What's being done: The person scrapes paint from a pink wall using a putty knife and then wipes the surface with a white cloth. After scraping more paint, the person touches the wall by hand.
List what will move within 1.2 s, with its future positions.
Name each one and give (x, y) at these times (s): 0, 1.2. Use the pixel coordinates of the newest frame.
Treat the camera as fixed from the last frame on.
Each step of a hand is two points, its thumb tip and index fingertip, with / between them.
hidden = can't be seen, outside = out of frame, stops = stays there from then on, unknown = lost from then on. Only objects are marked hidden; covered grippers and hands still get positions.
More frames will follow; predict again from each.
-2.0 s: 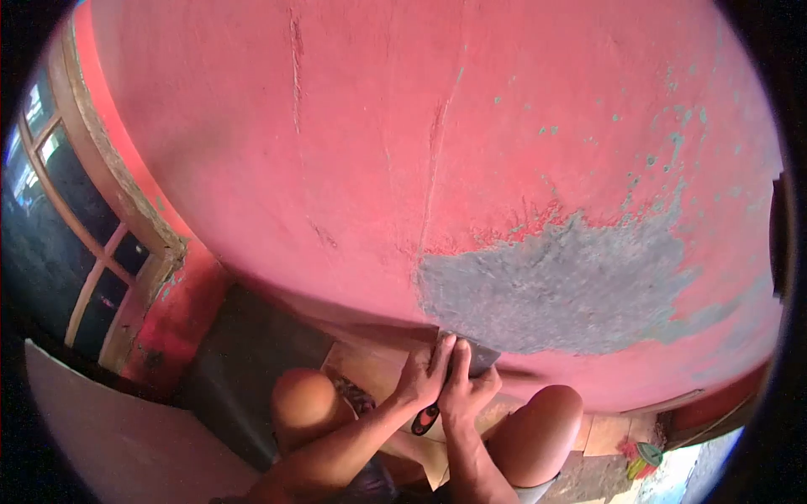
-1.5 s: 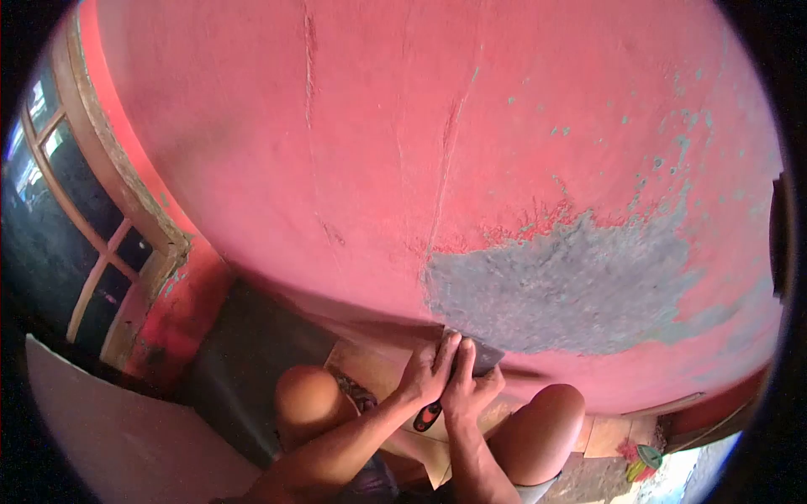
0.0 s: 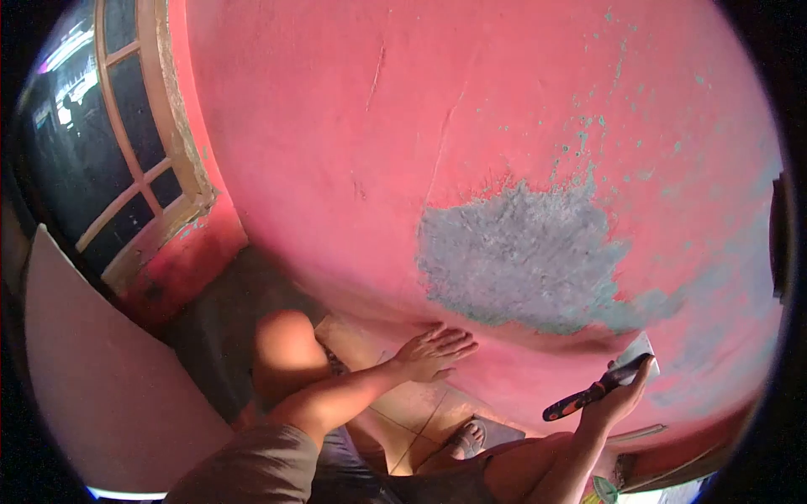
left hand: (458, 372)/(473, 348) (365, 254)/(336, 254)

